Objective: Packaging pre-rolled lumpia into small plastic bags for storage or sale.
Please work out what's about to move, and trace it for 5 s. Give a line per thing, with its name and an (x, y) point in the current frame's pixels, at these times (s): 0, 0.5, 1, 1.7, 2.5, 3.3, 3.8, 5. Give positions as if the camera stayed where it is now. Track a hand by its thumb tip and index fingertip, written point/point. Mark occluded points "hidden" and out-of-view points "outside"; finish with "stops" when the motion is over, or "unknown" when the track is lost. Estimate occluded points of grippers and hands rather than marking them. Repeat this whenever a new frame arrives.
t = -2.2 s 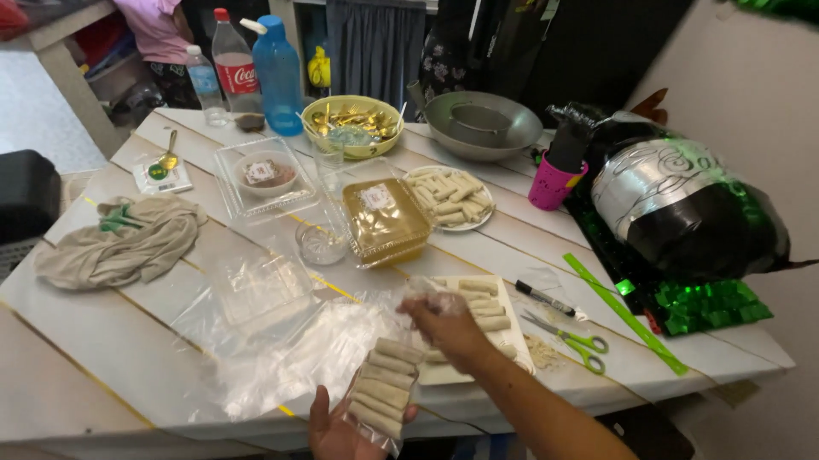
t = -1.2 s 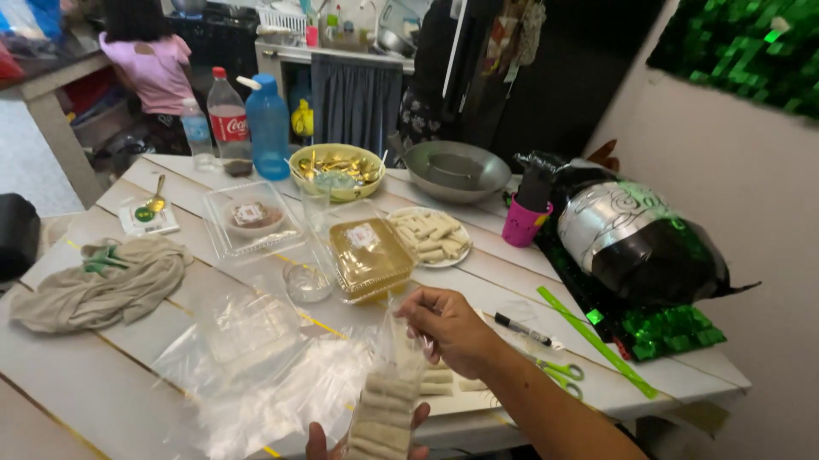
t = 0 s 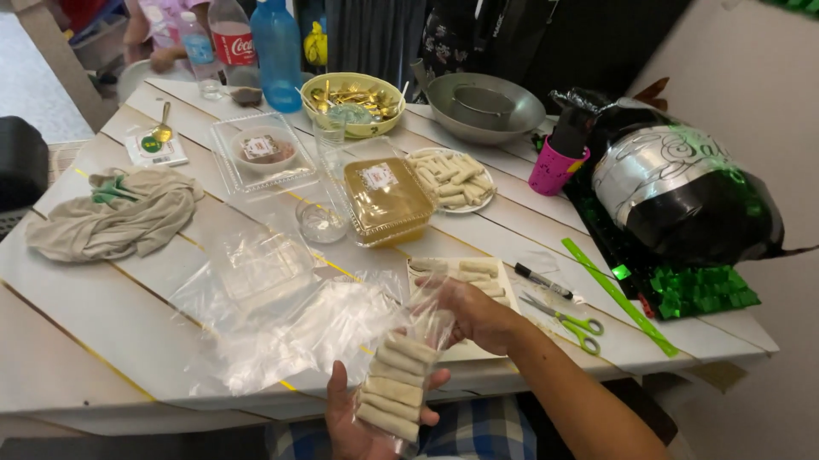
small plastic bag of lumpia: (397, 383) (399, 383) (392, 387) (415, 374) (410, 379) (418, 379) (419, 381) (431, 355)
left hand: (337, 365)/(425, 351) (335, 372)/(411, 347) (332, 371)/(403, 341) (367, 373)/(415, 350) (367, 361)/(421, 348) (406, 378)/(415, 358) (399, 375)/(408, 358) (432, 379)/(402, 334)
right hand: (432, 287)/(413, 286) (433, 275)/(431, 278) (456, 280)/(449, 265) (434, 335)/(416, 309) (416, 356)/(398, 333) (439, 366)/(413, 362) (433, 381)/(419, 376) (447, 323)/(424, 332)

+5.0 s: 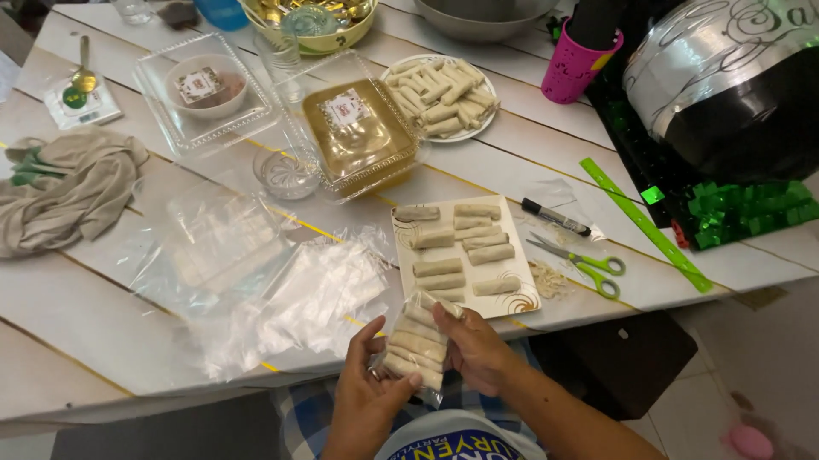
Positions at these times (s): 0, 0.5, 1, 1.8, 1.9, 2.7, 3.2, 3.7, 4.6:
small plastic bag of lumpia: (417, 342) (416, 312) (406, 309) (402, 336) (401, 346) (396, 311) (408, 307) (446, 289) (481, 306)
left hand: (418, 374)/(384, 319) (410, 345)/(381, 304) (398, 330)/(383, 304) (381, 336)/(371, 306) (386, 327)/(384, 307) (372, 301)/(365, 301) (391, 307)/(381, 303) (342, 295)/(337, 284) (339, 170)/(334, 173)
right hand: (433, 306)/(411, 313) (436, 273)/(411, 286) (436, 270)/(403, 283) (396, 331)/(433, 332) (387, 333)/(373, 326) (419, 305)/(407, 292) (422, 295)/(419, 285) (454, 274)/(450, 266) (492, 292)/(483, 286)

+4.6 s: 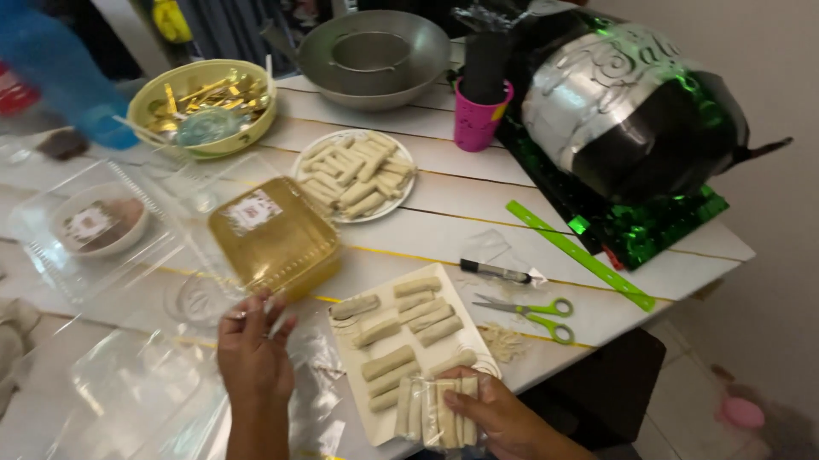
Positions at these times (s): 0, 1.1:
small plastic bag of lumpia: (438, 410) (656, 292)
clear plastic lid with label: (262, 227) (498, 219)
left hand: (253, 302)/(248, 305) (552, 248)/(553, 250)
right hand: (445, 394)/(436, 382) (683, 281)/(664, 263)

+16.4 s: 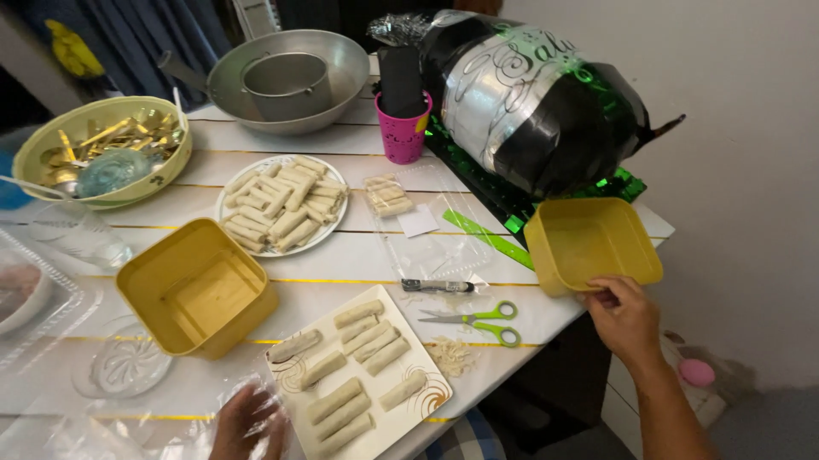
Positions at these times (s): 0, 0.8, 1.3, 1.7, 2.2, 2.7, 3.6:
small plastic bag of lumpia: (388, 195) (388, 195) (388, 195) (388, 195) (388, 195) (343, 182) (212, 289)
clear plastic lid with label: (429, 236) (431, 226) (435, 218) (422, 229) (427, 230) (387, 227) (267, 321)
yellow square plastic container: (591, 245) (598, 285) (583, 280) (573, 284) (581, 283) (561, 266) (405, 224)
left hand: (285, 420)/(254, 386) (397, 251)/(374, 237) (393, 228)/(391, 223) (385, 248)/(373, 236) (387, 260)/(383, 236) (348, 263)/(340, 232) (235, 412)/(218, 372)
right hand: (586, 295)/(589, 285) (606, 346)/(605, 334) (597, 345)/(597, 332) (589, 352)/(588, 339) (599, 352)/(589, 339) (577, 333)/(575, 320) (423, 267)/(410, 243)

